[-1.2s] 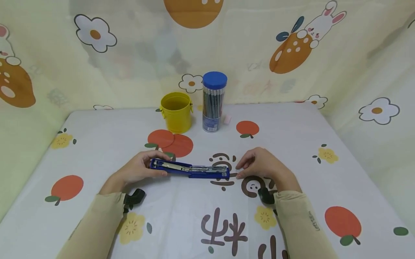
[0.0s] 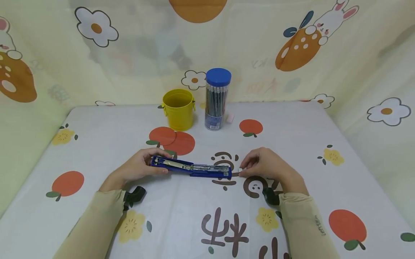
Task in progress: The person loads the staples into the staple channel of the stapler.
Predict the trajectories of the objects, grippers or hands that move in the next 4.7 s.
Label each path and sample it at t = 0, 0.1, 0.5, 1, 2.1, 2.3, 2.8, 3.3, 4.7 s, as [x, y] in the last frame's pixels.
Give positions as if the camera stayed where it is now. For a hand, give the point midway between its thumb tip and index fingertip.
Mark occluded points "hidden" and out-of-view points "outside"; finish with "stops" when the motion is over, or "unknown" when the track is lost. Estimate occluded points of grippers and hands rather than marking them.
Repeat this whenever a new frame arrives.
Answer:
blue stapler: [191, 168] [191, 169] [191, 169] [191, 168] [191, 168] [191, 168] [191, 168] [192, 169] [213, 168]
strip of metal staples: [236, 173] [236, 173] [228, 167] [219, 167] [217, 168] [217, 168] hidden hidden hidden
left hand: [178, 164] [178, 164] [178, 164] [178, 163] [178, 163] [178, 163] [178, 163] [180, 161] [223, 161]
right hand: [247, 172] [247, 171] [239, 166] [231, 169] [228, 171] [228, 172] [227, 167] [229, 166] [235, 160]

